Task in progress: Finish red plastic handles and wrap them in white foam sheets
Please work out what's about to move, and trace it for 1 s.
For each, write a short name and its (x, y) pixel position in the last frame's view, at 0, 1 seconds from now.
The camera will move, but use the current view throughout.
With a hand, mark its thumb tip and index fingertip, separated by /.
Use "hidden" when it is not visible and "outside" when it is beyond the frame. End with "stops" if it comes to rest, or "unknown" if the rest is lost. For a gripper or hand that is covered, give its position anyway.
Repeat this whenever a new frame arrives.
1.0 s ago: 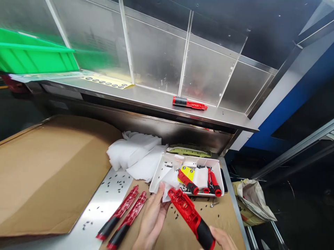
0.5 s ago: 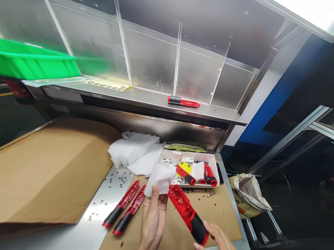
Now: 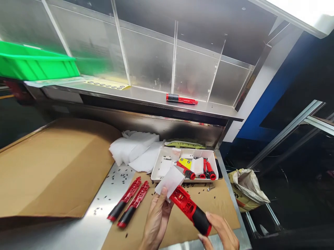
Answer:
red and black plastic handle: (190, 209) (185, 239)
white foam sleeve: (170, 183) (173, 230)
left hand: (172, 187)/(166, 177) (172, 235)/(199, 236)
right hand: (205, 229)/(206, 217) outside/(191, 231)

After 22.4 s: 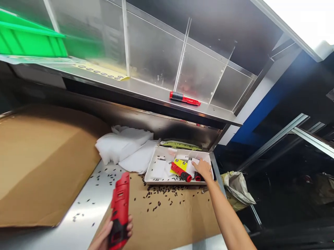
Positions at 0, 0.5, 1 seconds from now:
red and black plastic handle: hidden (168, 189) (180, 194)
small white wiping cloth: (194, 167) (185, 179) (195, 168)
right hand: (194, 163)/(199, 162) (186, 184)/(185, 167) (192, 188)/(186, 176)

